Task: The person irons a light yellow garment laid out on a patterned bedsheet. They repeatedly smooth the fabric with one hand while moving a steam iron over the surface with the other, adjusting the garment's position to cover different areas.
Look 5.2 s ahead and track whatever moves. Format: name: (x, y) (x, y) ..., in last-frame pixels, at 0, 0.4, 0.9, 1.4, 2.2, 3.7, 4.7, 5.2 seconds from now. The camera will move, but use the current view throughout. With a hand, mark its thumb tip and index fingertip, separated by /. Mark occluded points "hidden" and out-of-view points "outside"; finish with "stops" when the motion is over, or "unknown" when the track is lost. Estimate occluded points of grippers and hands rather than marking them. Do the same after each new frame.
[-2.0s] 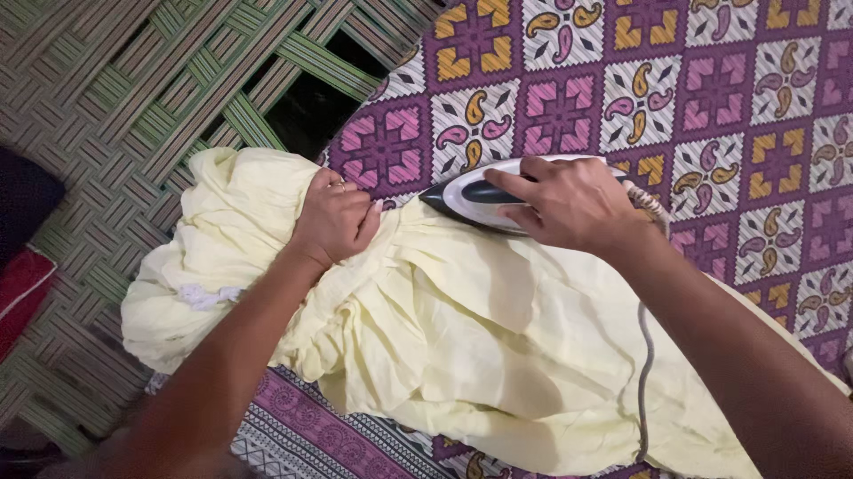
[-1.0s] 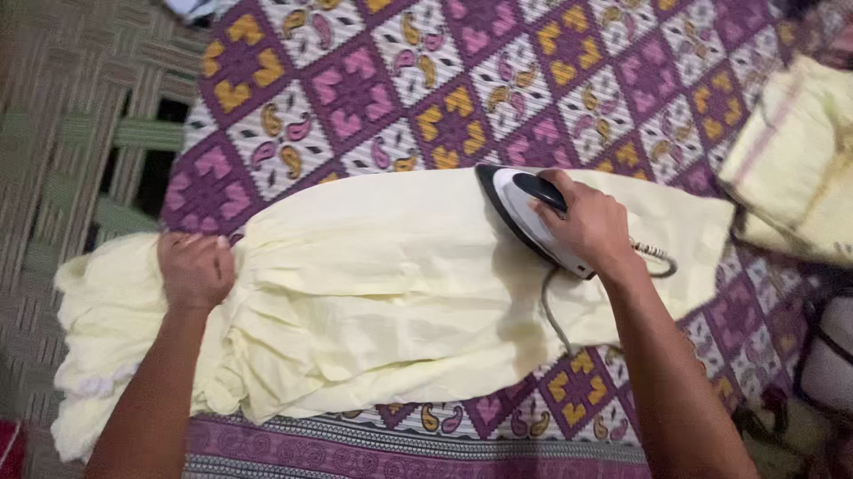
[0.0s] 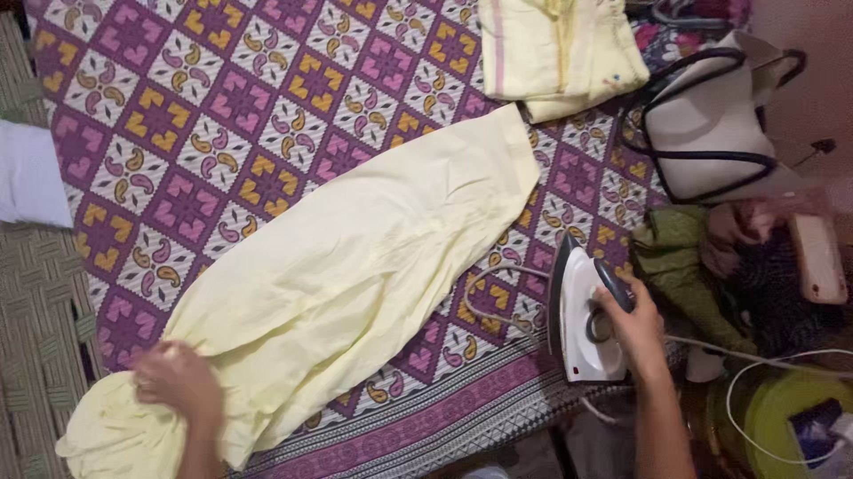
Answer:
white and black steam iron: (586, 313) (635, 222) (602, 224) (602, 224) (602, 224) (602, 224) (602, 224) (613, 221)
light yellow gathered garment: (320, 293) (324, 297) (348, 279) (340, 298) (347, 292) (386, 244) (380, 251) (380, 251)
left hand: (180, 345)/(168, 350) (448, 320)/(439, 298) (456, 304)/(458, 296) (471, 325)/(464, 326) (467, 342)/(457, 347) (512, 133)/(515, 127) (511, 257)/(502, 223) (487, 168)/(477, 151)
right hand: (600, 291)/(622, 281) (607, 214)/(612, 219) (533, 248)/(536, 237) (519, 243)/(516, 250) (541, 313)/(541, 297) (506, 286)/(508, 289) (563, 252)/(583, 234) (586, 232)/(604, 217)

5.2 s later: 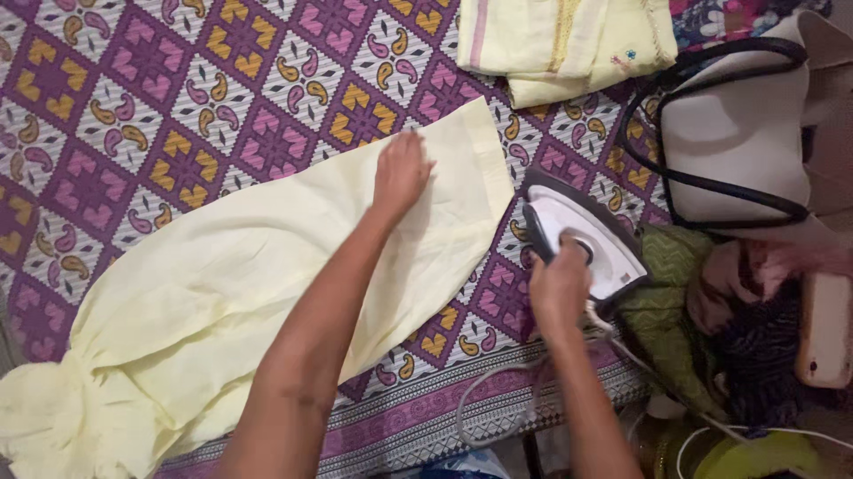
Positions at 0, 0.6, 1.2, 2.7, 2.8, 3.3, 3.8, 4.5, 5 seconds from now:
white and black steam iron: (584, 242) (466, 283) (460, 215) (460, 189) (461, 189) (460, 299) (446, 182) (441, 316) (416, 208)
light yellow gathered garment: (247, 293) (257, 276) (241, 301) (241, 287) (244, 285) (243, 296) (234, 307) (231, 316) (223, 312)
left hand: (432, 163)/(420, 140) (458, 116)/(451, 108) (384, 141)/(374, 137) (365, 139)/(348, 149) (366, 138)/(349, 148) (362, 137)/(347, 141) (347, 145)/(330, 151) (301, 158)/(286, 165) (288, 177)/(273, 182)
right hand: (539, 262)/(568, 243) (468, 277)/(488, 251) (456, 194)/(484, 182) (452, 162)/(481, 143) (456, 165)/(486, 146) (453, 288)/(478, 271) (436, 158)/(462, 146) (425, 310)/(448, 294) (394, 192)/(419, 176)

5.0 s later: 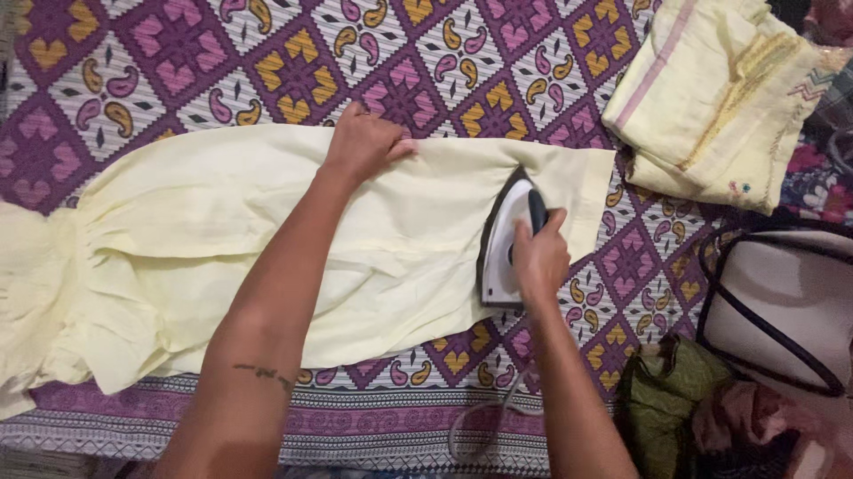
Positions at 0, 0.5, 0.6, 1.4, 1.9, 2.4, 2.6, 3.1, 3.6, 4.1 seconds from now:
white and black steam iron: (513, 239) (483, 299) (470, 334) (502, 212) (477, 346) (490, 331) (503, 305) (503, 274) (521, 215) (523, 360)
light yellow gathered garment: (260, 246) (262, 239) (262, 238) (277, 246) (277, 246) (277, 246) (282, 242) (266, 242) (272, 242) (273, 230)
left hand: (416, 150)/(394, 146) (391, 130)/(377, 127) (389, 126)/(377, 123) (364, 250)/(329, 217) (361, 248)/(329, 217) (527, 141)/(516, 123) (544, 156)/(544, 141) (519, 150)/(518, 135) (499, 147)/(489, 133) (516, 142)/(504, 133)
right hand: (520, 221)/(549, 217) (488, 290)/(523, 282) (474, 323)/(499, 312) (511, 187)/(544, 180) (485, 348)/(510, 335) (505, 333)/(529, 320) (520, 305)/(544, 294) (526, 261)/(548, 256) (546, 194)/(571, 192) (550, 342)/(571, 329)

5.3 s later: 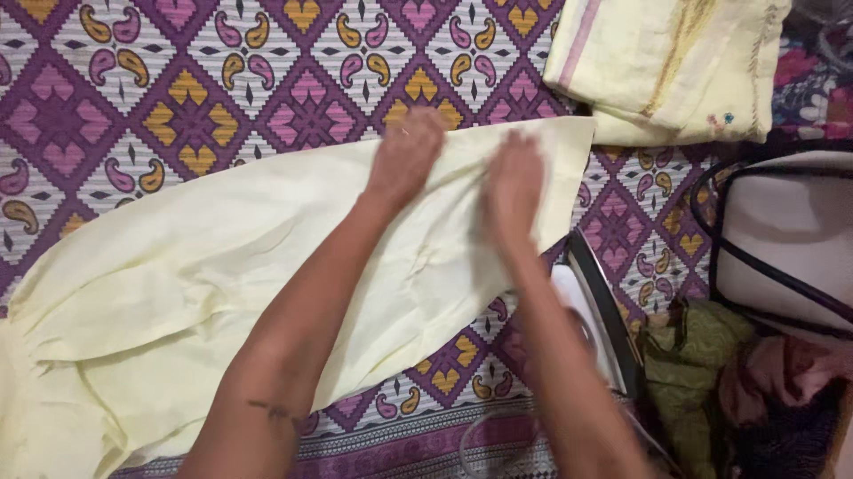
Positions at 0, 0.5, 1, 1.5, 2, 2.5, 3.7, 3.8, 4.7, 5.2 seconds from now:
white and black steam iron: (596, 313) (596, 313) (596, 313) (596, 313) (596, 313) (596, 313) (568, 328) (540, 327) (456, 274) (463, 164)
light yellow gathered garment: (233, 293) (238, 296) (235, 311) (243, 317) (235, 310) (236, 296) (240, 277) stops
left hand: (431, 143)/(435, 118) (446, 179)/(452, 136) (421, 371)/(419, 359) (430, 351)/(425, 346) (429, 173)/(428, 148) (433, 143)/(422, 143) (403, 139)/(379, 138) (401, 140)/(384, 138) (393, 129)/(379, 137) (397, 130)/(379, 139)
right hand: (491, 159)/(510, 137) (470, 278)/(494, 253) (487, 313)/(516, 299) (504, 330)/(515, 317) (486, 289)/(515, 272) (493, 190)/(516, 156) (584, 325)/(619, 308) (566, 308)/(592, 289) (459, 252)/(495, 233) (468, 129)/(504, 109)

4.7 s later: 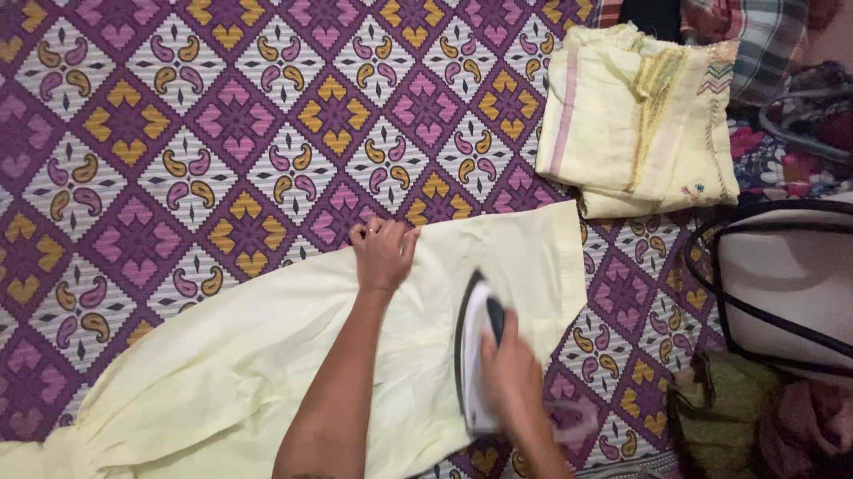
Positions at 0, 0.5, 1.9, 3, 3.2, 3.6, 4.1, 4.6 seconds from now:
white and black steam iron: (482, 353) (476, 252) (466, 260) (434, 397) (435, 343) (424, 340) (404, 403) (402, 363)
light yellow gathered garment: (273, 366) (273, 366) (273, 366) (273, 366) (266, 386) (256, 392) (230, 420) (230, 420)
left hand: (416, 231)/(404, 238) (419, 231)/(404, 240) (409, 244)/(393, 246) (155, 350)/(137, 342) (95, 381)/(67, 381) (81, 384)/(79, 387) (311, 407)/(287, 365) (293, 395)/(261, 369)
right hand: (487, 335)/(516, 312) (480, 227)/(508, 207) (467, 235)/(497, 210) (425, 389)/(455, 360) (427, 328)/(456, 300) (413, 326)/(442, 295) (391, 393)/(421, 363) (383, 347)/(411, 315)

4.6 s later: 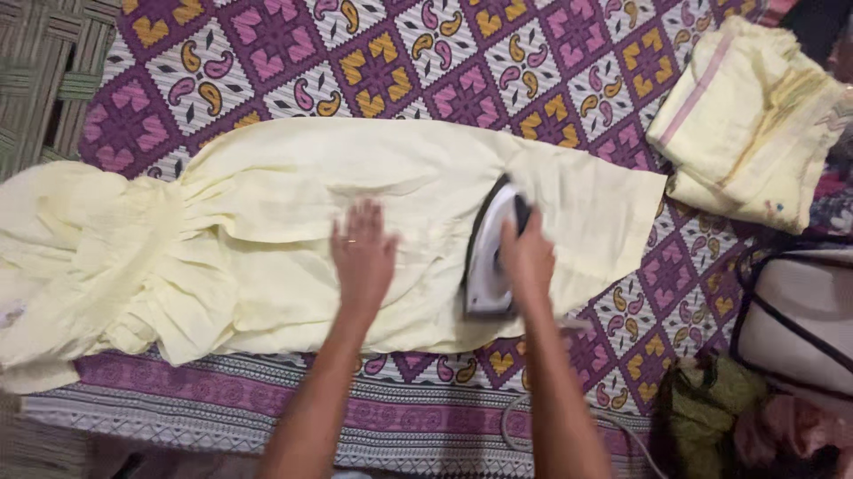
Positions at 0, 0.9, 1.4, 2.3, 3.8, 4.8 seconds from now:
white and black steam iron: (496, 249) (474, 251) (461, 340) (471, 370) (479, 325) (490, 366)
left hand: (397, 237)/(377, 202) (382, 234)/(358, 202) (378, 237)/(356, 205) (381, 244)/(363, 210) (381, 251)/(362, 219) (376, 250)/(359, 217)
right hand: (506, 221)/(535, 205) (483, 221)/(510, 201) (465, 330)/(492, 307) (470, 364)/(496, 335) (479, 320)/(509, 297) (488, 362)/(517, 340)

